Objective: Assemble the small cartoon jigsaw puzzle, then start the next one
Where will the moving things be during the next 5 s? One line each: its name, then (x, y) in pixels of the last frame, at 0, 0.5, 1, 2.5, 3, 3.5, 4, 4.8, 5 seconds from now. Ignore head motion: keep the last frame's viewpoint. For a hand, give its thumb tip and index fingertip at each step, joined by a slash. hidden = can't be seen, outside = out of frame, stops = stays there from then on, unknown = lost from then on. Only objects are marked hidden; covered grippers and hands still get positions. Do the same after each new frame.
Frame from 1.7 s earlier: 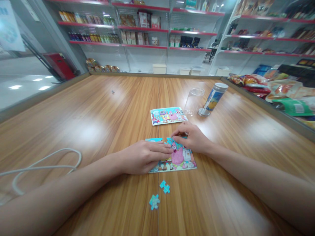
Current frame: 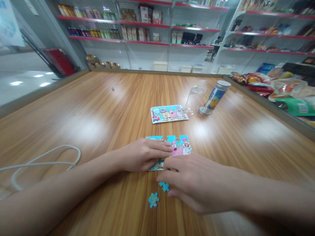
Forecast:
turquoise puzzle piece: (164, 186) (171, 204) (167, 197) (179, 139) (179, 140) (179, 139) (179, 139) hidden hidden
turquoise and yellow puzzle piece: (154, 200) (154, 200) (154, 200) (154, 200) (154, 200) (154, 200) (157, 204) (170, 140) (169, 140)
SpongeBob jigsaw puzzle: (173, 150) (173, 150) (173, 150) (173, 150) (173, 150) (173, 150) (173, 150) (172, 157) (173, 157)
left hand: (161, 159)/(176, 157) (159, 158)/(174, 158) (159, 158)/(174, 157) (159, 158)/(175, 158) (160, 158)/(175, 158) (159, 157)/(176, 157) (160, 158)/(175, 158) (157, 160)/(169, 162) (158, 161)/(170, 164)
right hand: (172, 193)/(169, 191) (178, 204)/(179, 203) (179, 190)/(176, 194) (175, 136)/(176, 137) (175, 137)/(174, 130) (182, 132)/(183, 134) (157, 217)/(155, 204) (172, 140)/(169, 140) (172, 135)/(169, 133)

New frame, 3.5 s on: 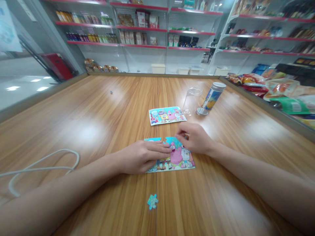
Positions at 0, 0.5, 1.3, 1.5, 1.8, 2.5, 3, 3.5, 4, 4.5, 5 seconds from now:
turquoise and yellow puzzle piece: (153, 202) (155, 206) (167, 141) (167, 142) (166, 144) (166, 144) hidden hidden hidden hidden hidden
SpongeBob picture sheet: (167, 115) (167, 115) (167, 115) (167, 115) (167, 115) (167, 115) (165, 114) (165, 114) (168, 128) (170, 127) (164, 130)
left hand: (157, 159)/(174, 159) (159, 160)/(173, 159) (156, 162)/(167, 164) (156, 163)/(169, 165) (155, 162)/(169, 165) (157, 156)/(167, 158) (154, 140)/(157, 124) (156, 142)/(157, 127) (155, 138)/(154, 127) (154, 139)/(159, 130) (151, 124)/(154, 124)
right hand: (180, 133)/(181, 135) (156, 219)/(154, 207) (170, 142)/(166, 142) (169, 137)/(166, 135) (167, 141)/(166, 142) (168, 143)/(164, 146) (173, 131)/(170, 123) (173, 130)/(171, 122) (179, 124)/(181, 117) (181, 121)/(186, 111) (178, 125)/(176, 126)

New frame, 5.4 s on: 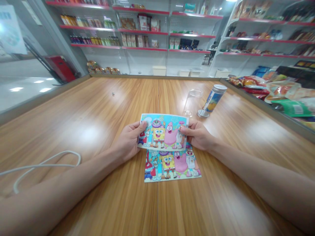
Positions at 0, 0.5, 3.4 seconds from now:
SpongeBob jigsaw puzzle: (172, 161) (172, 161) (239, 172)
SpongeBob picture sheet: (163, 132) (169, 127) (227, 134)
left hand: (150, 124)/(154, 124) (147, 125)/(142, 111) (141, 125)/(142, 116)
right hand: (180, 130)/(176, 130) (182, 121)/(181, 117) (195, 154)/(191, 135)

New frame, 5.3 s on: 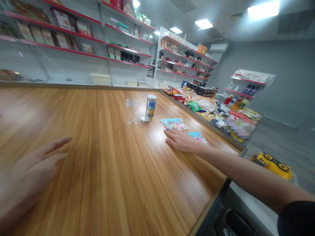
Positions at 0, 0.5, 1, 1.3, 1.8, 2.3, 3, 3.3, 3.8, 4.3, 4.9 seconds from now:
SpongeBob jigsaw puzzle: (195, 138) (195, 139) (191, 133) stops
puzzle tube with blue label: (151, 107) (151, 107) (151, 107) (151, 107) (150, 106) (154, 107) (91, 147) (103, 143) (103, 145) (105, 143) (107, 142)
round silver lid: (152, 97) (152, 97) (152, 97) (152, 97) (152, 97) (156, 99) (64, 143) (76, 150) (76, 151) (69, 153) (60, 160)
right hand: (166, 141)/(163, 133) (178, 141)/(181, 132) (172, 132)/(173, 121) (149, 120)/(152, 115) (143, 116)/(146, 115) (150, 112)/(156, 109) (108, 159)/(101, 144) (115, 150)/(111, 133) (115, 151)/(110, 136) (116, 149)/(113, 134) (117, 144)/(116, 130)

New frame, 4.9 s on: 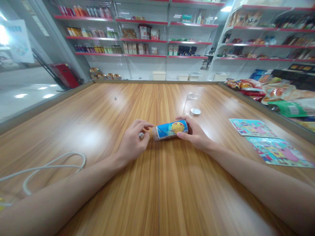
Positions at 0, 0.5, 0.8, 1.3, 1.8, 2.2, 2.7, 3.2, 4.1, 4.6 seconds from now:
round silver lid: (141, 134) (135, 132) stops
left hand: (148, 133)/(154, 128) (153, 142)/(157, 147) (153, 142)/(158, 146) (153, 142)/(156, 145) (153, 142)/(157, 143) stops
right hand: (177, 134)/(176, 121) (183, 125)/(182, 116) stops

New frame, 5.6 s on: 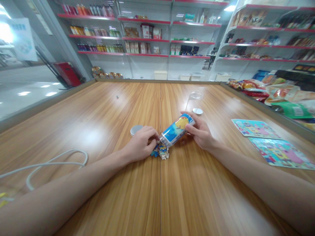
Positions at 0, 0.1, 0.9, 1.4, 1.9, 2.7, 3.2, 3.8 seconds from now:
puzzle tube with blue label: (177, 130) (178, 129) (179, 126) (178, 126) (179, 126) (175, 127) (175, 126) (171, 133)
left hand: (155, 140)/(159, 141) (155, 139)/(159, 141) (155, 140)/(159, 142) (156, 140)/(159, 141) (156, 140)/(160, 141) (162, 153)/(170, 140) (164, 152)/(170, 133) (166, 156)/(172, 130)
right hand: (186, 125)/(183, 113) (186, 125)/(183, 113) (188, 122)/(184, 113) (188, 121)/(185, 113) (188, 121)/(185, 113) (186, 123)/(184, 114) (186, 123)/(183, 119) (181, 134)/(182, 115)

